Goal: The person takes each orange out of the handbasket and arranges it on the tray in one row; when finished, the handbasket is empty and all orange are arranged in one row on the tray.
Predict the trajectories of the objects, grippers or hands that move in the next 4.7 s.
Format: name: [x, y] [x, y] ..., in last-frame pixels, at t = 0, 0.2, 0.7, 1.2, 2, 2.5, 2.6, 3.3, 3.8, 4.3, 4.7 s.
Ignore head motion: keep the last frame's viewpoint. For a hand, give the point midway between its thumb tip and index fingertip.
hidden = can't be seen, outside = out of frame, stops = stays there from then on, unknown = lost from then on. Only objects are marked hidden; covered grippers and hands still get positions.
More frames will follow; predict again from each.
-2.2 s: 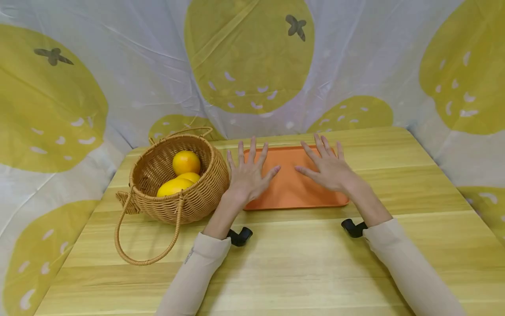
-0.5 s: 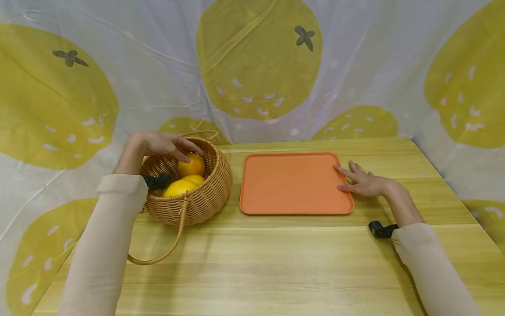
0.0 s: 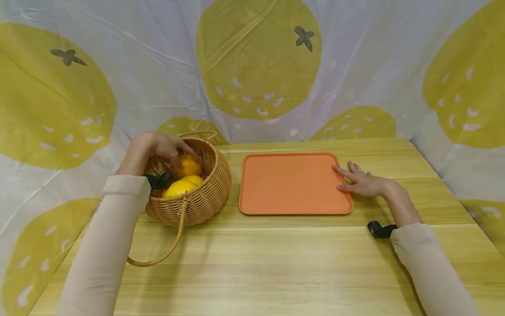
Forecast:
orange: [189, 167] [186, 168] [185, 168] [185, 169] [184, 169] [184, 169] [183, 169] [184, 169] [180, 169] [178, 169] [175, 169]
left hand: [184, 166] [181, 167] [181, 170] [183, 169] [182, 169] [181, 168] [180, 168] [182, 170] [177, 171] [170, 173] [168, 171]

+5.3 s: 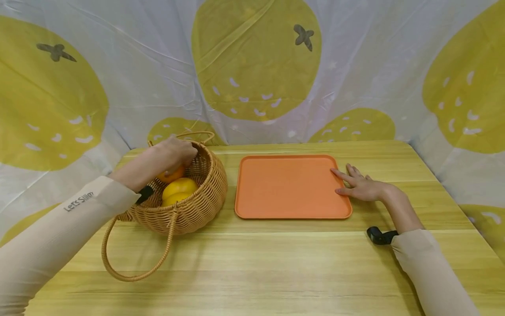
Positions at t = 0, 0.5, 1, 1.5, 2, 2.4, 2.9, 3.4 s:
orange: [171, 170] [170, 171] [167, 170] [167, 163] [178, 168] [183, 171] [180, 169] hidden
left hand: [167, 168] [168, 169] [170, 165] [163, 164] [178, 167] [184, 174] [182, 172] unknown

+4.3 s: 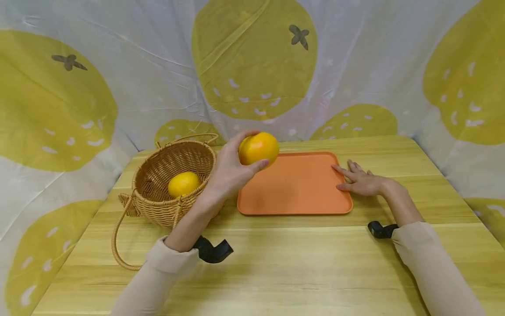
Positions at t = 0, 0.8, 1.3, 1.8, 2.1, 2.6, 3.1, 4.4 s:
orange: [259, 150] [270, 155] [260, 160] [257, 159] [255, 158] stops
left hand: [260, 146] [267, 150] [256, 155] [251, 153] [250, 152] [248, 151] stops

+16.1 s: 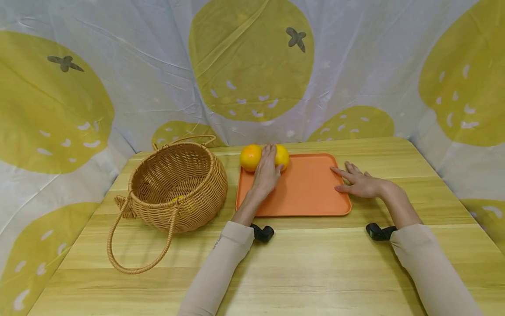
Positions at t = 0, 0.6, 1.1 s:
left hand: [274, 154] [280, 141] unknown

